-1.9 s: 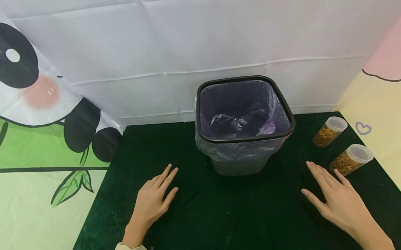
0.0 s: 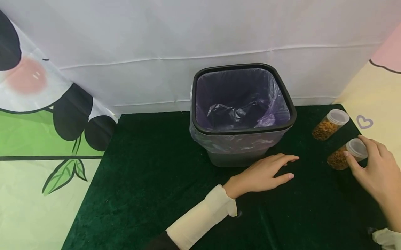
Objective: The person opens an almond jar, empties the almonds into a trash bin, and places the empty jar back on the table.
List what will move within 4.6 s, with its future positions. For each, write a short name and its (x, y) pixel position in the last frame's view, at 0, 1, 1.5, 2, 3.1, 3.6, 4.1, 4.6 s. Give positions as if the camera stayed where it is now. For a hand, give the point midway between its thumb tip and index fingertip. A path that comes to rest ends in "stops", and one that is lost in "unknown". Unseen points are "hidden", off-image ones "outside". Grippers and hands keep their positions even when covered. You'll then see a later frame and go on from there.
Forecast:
clear plastic almond jar: (345, 156) (325, 168) (305, 175) (282, 180) (257, 187) (245, 184) (234, 179) (232, 180)
round translucent jar lid: (358, 148) (340, 162) (321, 171) (295, 178) (270, 185) (256, 183) (247, 177) (245, 177)
left hand: (290, 166) (302, 161) (299, 174) (280, 181) (254, 186) (242, 183) (234, 179) (232, 181)
right hand: (348, 143) (324, 156) (304, 168) (280, 174) (258, 179) (246, 180) (237, 178) (234, 177)

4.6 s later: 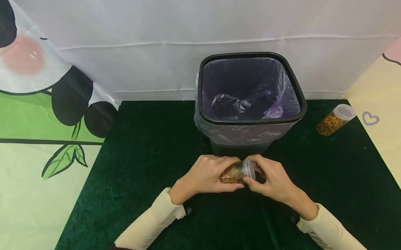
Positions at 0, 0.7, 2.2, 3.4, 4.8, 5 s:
round translucent jar lid: (249, 170) (253, 177) (249, 173) (244, 166) stops
right hand: (238, 170) (243, 177) (236, 171) (237, 166) stops

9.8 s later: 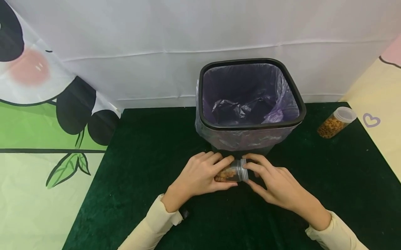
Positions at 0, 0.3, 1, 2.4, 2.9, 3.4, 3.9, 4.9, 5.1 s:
clear plastic almond jar: (229, 171) (230, 171) (231, 174) (230, 174) (227, 169) (219, 162) (212, 150) (207, 97) (206, 88)
round translucent jar lid: (244, 170) (244, 168) (247, 174) (264, 174) (287, 178) (295, 190) (295, 196) stops
left hand: (229, 170) (230, 171) (231, 174) (230, 174) (227, 168) (220, 162) (213, 150) (208, 100) (208, 91)
right hand: (239, 173) (238, 171) (239, 176) (257, 173) (282, 177) (290, 190) (294, 181) (298, 89) (291, 82)

